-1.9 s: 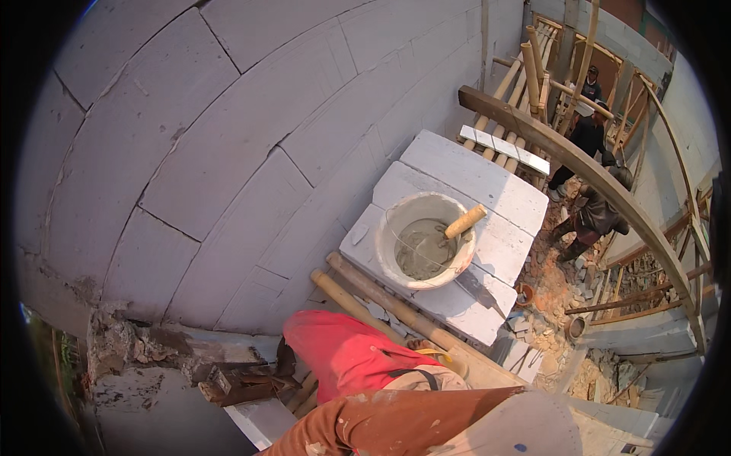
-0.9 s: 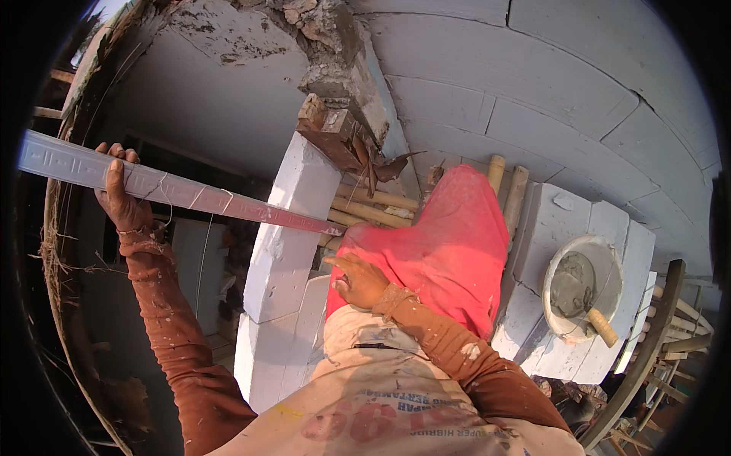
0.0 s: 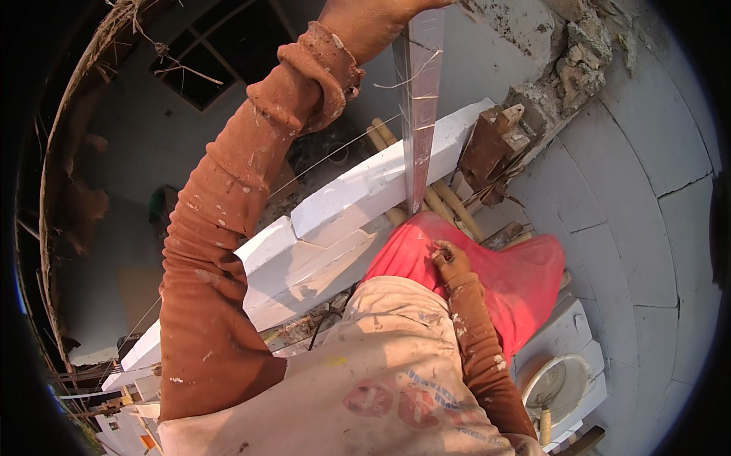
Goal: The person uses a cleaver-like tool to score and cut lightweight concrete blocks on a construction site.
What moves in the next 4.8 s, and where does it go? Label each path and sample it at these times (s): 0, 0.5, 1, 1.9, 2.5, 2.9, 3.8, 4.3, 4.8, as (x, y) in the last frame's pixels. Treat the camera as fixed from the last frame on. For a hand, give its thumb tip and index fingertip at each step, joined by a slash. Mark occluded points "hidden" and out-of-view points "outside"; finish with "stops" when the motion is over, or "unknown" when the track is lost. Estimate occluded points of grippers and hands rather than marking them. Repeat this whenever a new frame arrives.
white mortar bucket with trowel inside: (555, 391) (555, 391) (553, 390) (563, 429) stops
white lightweight concrete block: (560, 334) (560, 334) (560, 334) (560, 334) (561, 345) (554, 345) (554, 334) (552, 292) (525, 267)
left hand: outside (372, 119)/(356, 40) (515, 140)/(520, 120) (553, 197)/(557, 192) (559, 301)/(569, 296) (557, 303)/(574, 292) (553, 301)/(545, 296) (547, 245)/(536, 246) (491, 227)/(481, 231)
right hand: (434, 255)/(435, 242) (465, 263)/(469, 247) (565, 394)/(564, 392) (581, 450)/(579, 448) (453, 407)/(462, 416) (451, 405)/(458, 415) (442, 403)/(446, 412) (448, 401)/(450, 410) (459, 400)/(461, 400)

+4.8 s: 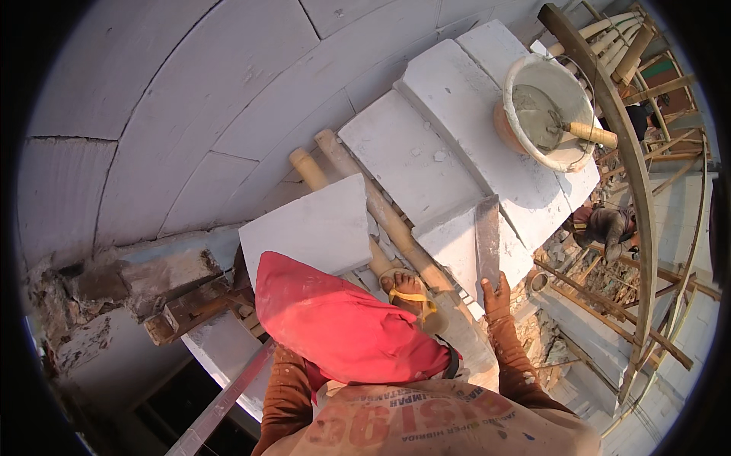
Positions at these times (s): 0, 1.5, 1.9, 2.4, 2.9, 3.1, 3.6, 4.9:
dark steel cleaver: (489, 242) (397, 204) (342, 172) (684, 186) (369, 139) (386, 146) (356, 196) (365, 206)
white lightweight concrete block: (308, 228) (314, 221) (305, 221) (296, 219) (301, 223) (314, 223) (334, 217) (344, 221)
left hand: (273, 277)/(286, 275) (305, 259)/(286, 215) (315, 242)/(289, 203) (307, 234)/(282, 196) (308, 240)/(288, 199) (303, 247)/(289, 203) (307, 247)/(295, 205) (311, 251)/(305, 213)
right hand: (484, 279)/(487, 270) (413, 266)/(417, 252) (378, 221)/(380, 209) (525, 110)/(505, 122) (391, 205)/(398, 195) (397, 210)/(404, 200) (382, 238)/(387, 233) (385, 247)/(391, 237)

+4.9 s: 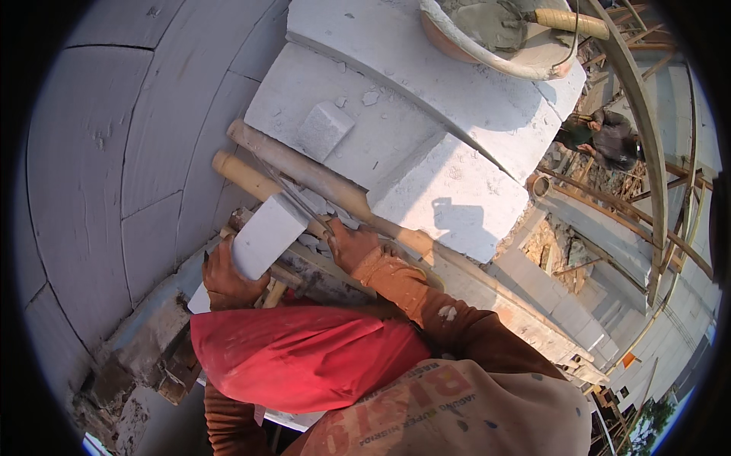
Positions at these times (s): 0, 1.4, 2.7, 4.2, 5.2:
dark steel cleaver: (296, 196) (302, 183) (297, 185) (333, 174) (381, 138)
white lightweight concrete block: (260, 243) (265, 239) (260, 243) (236, 234) (240, 232)
left hand: (260, 269)/(233, 237) (260, 268)/(231, 237) (263, 269)/(233, 237) (229, 277)/(187, 244) (245, 257)/(216, 204)
right hand: (333, 237)/(336, 223) (333, 226)/(335, 217) (330, 225)/(334, 213) (356, 232)/(360, 221) (398, 197)/(396, 186)

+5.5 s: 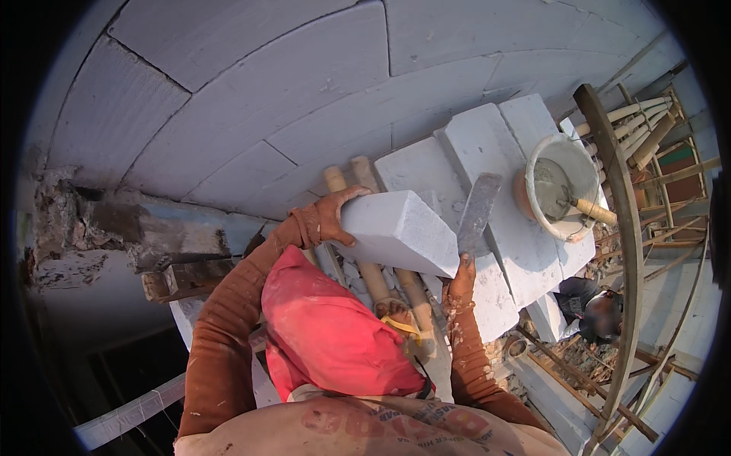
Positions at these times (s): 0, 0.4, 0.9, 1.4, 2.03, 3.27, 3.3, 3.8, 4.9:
dark steel cleaver: (476, 215) (422, 224) (389, 215) (402, 215) (376, 215) (361, 217) (358, 218) (359, 222) (368, 209)
white lightweight concrete block: (397, 231) (351, 216) (343, 215) (347, 211) (345, 207) (334, 215) stops
left hand: (351, 246)/(368, 195) (326, 201)/(334, 179) (309, 177)/(325, 174) (322, 175)/(317, 167) (322, 176)/(317, 165) (290, 148)/(280, 117) (290, 156)/(281, 129) (310, 190)/(304, 170) (315, 190)/(305, 171)
right hand: (464, 254)/(460, 245) (411, 271)/(408, 261) (382, 271)/(385, 262) (405, 274)/(408, 265) (387, 277)/(396, 257) (373, 282)/(379, 260) (373, 282)/(379, 260) (380, 283)/(384, 263) (386, 280)/(397, 263)

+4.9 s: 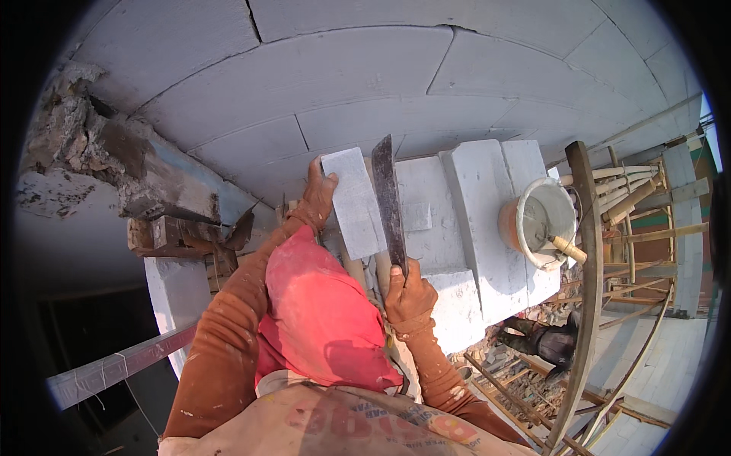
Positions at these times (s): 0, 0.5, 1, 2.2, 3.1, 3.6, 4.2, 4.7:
dark steel cleaver: (389, 203) (386, 172) (374, 159) (377, 207) (568, 213) (571, 223) (565, 326) (581, 322)
right hand: (393, 271)/(404, 258) (400, 245)/(410, 235) (394, 223)/(405, 215) (383, 268)/(394, 262) (432, 276)/(438, 264) (450, 285)/(441, 279) (439, 283)/(437, 274) (452, 284)/(439, 280)

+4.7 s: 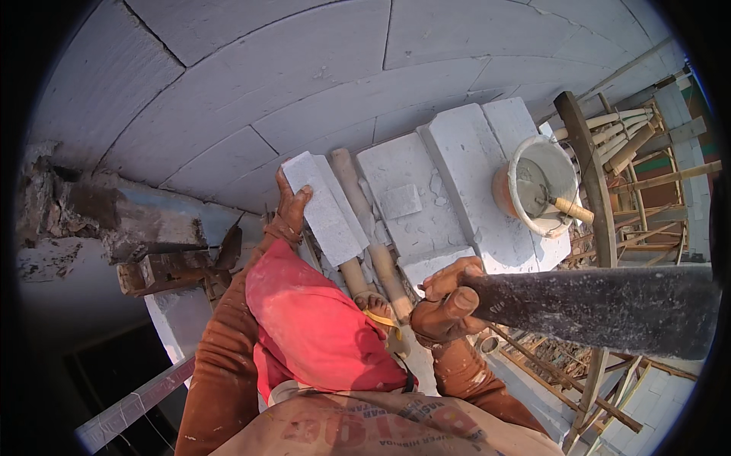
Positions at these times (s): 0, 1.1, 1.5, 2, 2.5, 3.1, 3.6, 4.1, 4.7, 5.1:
dark steel cleaver: (594, 308) (424, 236) (587, 210) (596, 199) (375, 114) (440, 59) (379, 56) (362, 55) (468, 83) (353, 136)
right hand: (436, 280)/(424, 275) (396, 276)/(406, 270) (421, 266)/(420, 254) (415, 257)/(415, 252) (396, 229)/(409, 213) (398, 186)/(422, 167) (392, 192)/(412, 166) (388, 187)/(408, 166) (427, 207)/(452, 183) (388, 247)/(399, 232)

